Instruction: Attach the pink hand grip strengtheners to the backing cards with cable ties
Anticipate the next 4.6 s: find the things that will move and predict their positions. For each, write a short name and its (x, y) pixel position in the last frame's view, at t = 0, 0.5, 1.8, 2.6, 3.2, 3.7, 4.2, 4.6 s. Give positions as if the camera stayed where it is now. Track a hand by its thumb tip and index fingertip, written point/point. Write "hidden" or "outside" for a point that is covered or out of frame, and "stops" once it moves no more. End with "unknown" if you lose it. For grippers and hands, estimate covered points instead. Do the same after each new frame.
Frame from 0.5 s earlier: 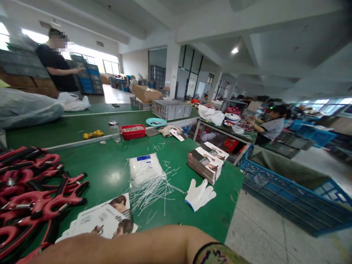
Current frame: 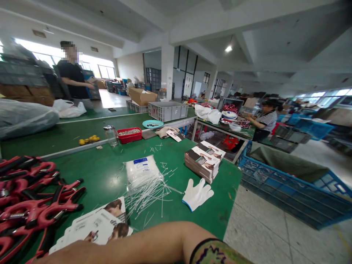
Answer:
pink hand grip strengthener: hidden hidden hidden (52, 206) (50, 217) (48, 233) (76, 257) outside

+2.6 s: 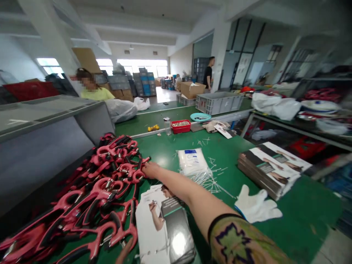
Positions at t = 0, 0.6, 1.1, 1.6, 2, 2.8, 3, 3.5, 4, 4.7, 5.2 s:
pink hand grip strengthener: (140, 172) (143, 180) (148, 193) (158, 216) (161, 224) (163, 226) (160, 226) (161, 226) (162, 224) (163, 233) (165, 231)

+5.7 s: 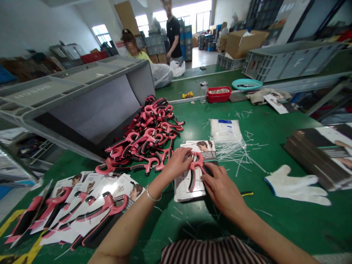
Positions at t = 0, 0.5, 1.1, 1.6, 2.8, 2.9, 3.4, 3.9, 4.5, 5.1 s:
left hand: (192, 159)/(194, 152) (197, 160)/(198, 160) (199, 162)/(201, 162) (199, 161)/(200, 161) (197, 169)/(199, 172) (195, 166)/(196, 169) (189, 181)/(185, 178) (186, 174)/(190, 171) (190, 174)/(193, 172) (191, 174)/(194, 172)
right hand: (207, 182)/(200, 178) (203, 172)/(201, 170) (203, 163)/(203, 166) (202, 168)/(201, 171) (200, 159)/(196, 148) (199, 159)/(196, 148) (196, 179)/(197, 180) (195, 170)/(192, 171) (197, 172)/(198, 175) (196, 173)/(197, 175)

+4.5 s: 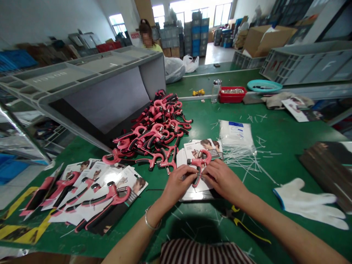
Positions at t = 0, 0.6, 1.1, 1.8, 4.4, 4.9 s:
yellow-handled cutting pliers: (240, 219) (240, 219) (240, 219) (240, 219) (201, 175) (241, 219)
left hand: (196, 175)/(199, 174) (197, 176)/(200, 174) (195, 174)/(194, 179) (189, 172)/(189, 168) unknown
right hand: (203, 175)/(204, 178) (202, 175)/(203, 177) (198, 175)/(198, 176) (202, 170)/(201, 174) (199, 182)/(195, 171) (250, 232)/(244, 208)

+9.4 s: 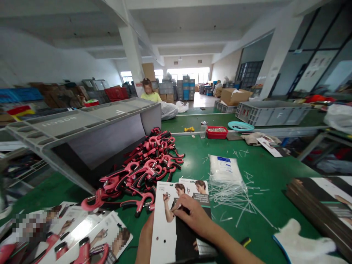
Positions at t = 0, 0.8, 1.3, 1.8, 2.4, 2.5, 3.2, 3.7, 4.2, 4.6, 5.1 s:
printed backing card: (175, 222) (175, 219) (175, 217) (173, 216) (187, 211) (186, 211) (183, 217) (177, 218) (172, 222) stops
white cable tie: hidden hidden hidden hidden hidden (230, 202) (235, 212) (190, 179) (177, 197) hidden hidden
right hand: (176, 209)/(175, 212) (182, 210)/(176, 212) (182, 209)/(174, 211) (177, 210)/(175, 213) (234, 205)/(234, 205) (233, 204)/(233, 204) (229, 200)/(227, 198) (183, 186)/(184, 184) (176, 198)/(172, 193) (168, 205)/(165, 205) (166, 206)/(162, 206)

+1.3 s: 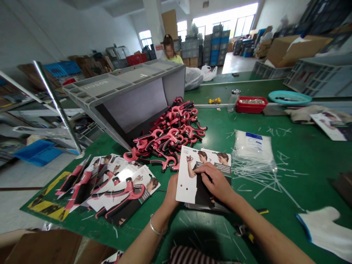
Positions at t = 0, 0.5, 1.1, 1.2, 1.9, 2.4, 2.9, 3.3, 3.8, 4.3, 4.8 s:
printed backing card: (196, 177) (193, 177) (204, 175) (203, 175) (202, 180) (200, 179) (196, 182) stops
white cable tie: hidden hidden hidden (251, 178) (259, 186) (213, 148) (197, 164) hidden hidden hidden hidden
left hand: (189, 179)/(190, 183) (191, 173)/(186, 162) (201, 176)/(199, 167) (198, 176)/(198, 168) (186, 170)/(184, 164) (184, 171)/(184, 166) (175, 167)/(180, 165) (183, 174)/(181, 166) (178, 191)/(184, 188) (181, 178)/(184, 175) (182, 177)/(182, 170)
right hand: (203, 173)/(194, 173) (198, 174)/(196, 176) (256, 181)/(256, 181) (254, 180)/(255, 180) (254, 175)/(251, 173) (205, 154)/(206, 153) (196, 165)/(192, 160) (188, 169)/(185, 169) (187, 169)/(184, 169) (184, 167)/(183, 167) (185, 171)/(182, 171)

